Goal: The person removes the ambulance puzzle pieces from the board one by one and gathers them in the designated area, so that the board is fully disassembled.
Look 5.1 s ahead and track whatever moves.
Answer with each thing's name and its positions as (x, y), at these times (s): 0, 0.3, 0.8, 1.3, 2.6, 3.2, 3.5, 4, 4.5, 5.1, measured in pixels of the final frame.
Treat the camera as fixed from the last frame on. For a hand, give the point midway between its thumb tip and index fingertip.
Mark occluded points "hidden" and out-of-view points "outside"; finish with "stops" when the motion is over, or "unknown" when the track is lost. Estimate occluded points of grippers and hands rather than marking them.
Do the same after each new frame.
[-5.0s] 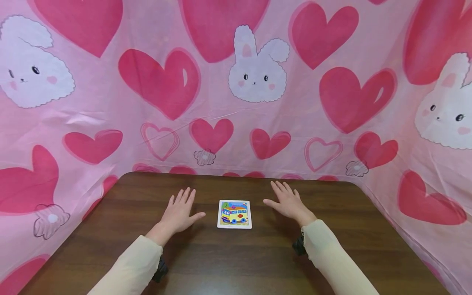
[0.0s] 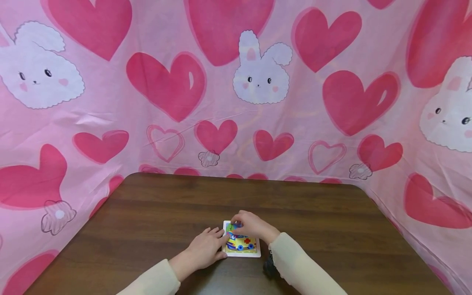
green tree corner puzzle piece: (231, 227) (231, 227) (231, 226) (231, 225) (235, 221) (258, 212) (267, 216) (271, 222) stops
right hand: (231, 233) (230, 233) (231, 230) (232, 227) (237, 222) (261, 213) (271, 216) (275, 223) (275, 224) (270, 218)

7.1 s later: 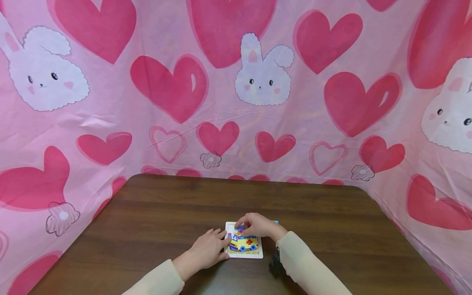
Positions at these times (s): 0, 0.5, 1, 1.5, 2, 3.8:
blue sky edge puzzle piece: (241, 229) (242, 226) (243, 226) (245, 225) (256, 218) (288, 222)
right hand: (237, 235) (240, 228) (243, 228) (248, 225) (259, 217) (291, 222)

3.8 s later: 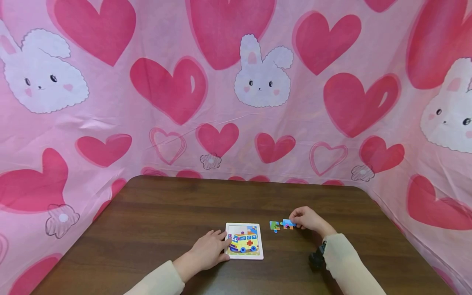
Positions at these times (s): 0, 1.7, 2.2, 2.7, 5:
right hand: (292, 223) (272, 216) (255, 229) (250, 238) (259, 224)

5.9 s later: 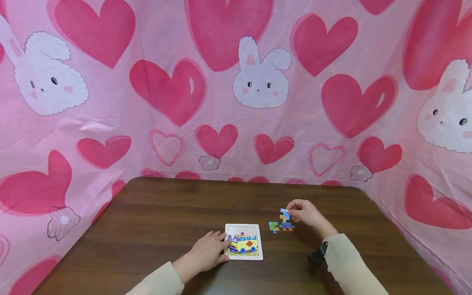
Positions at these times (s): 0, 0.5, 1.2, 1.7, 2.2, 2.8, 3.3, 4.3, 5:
blue and orange corner puzzle piece: (285, 215) (298, 219) (302, 226) stops
right hand: (288, 213) (301, 218) (306, 226) (306, 226) (300, 216) (264, 217) (246, 228) (236, 243) (237, 241)

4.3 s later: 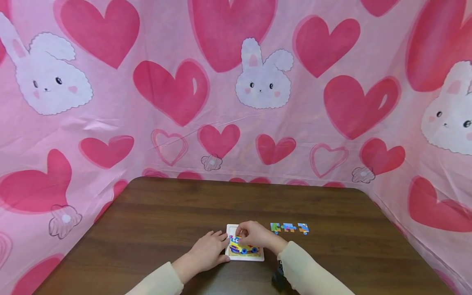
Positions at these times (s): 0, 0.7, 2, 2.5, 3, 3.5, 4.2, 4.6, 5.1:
ambulance windshield puzzle piece: (235, 240) (234, 239) (241, 235) (257, 227) (272, 232) (278, 238) stops
right hand: (237, 244) (238, 241) (243, 234) (261, 226) (275, 230) (283, 236) stops

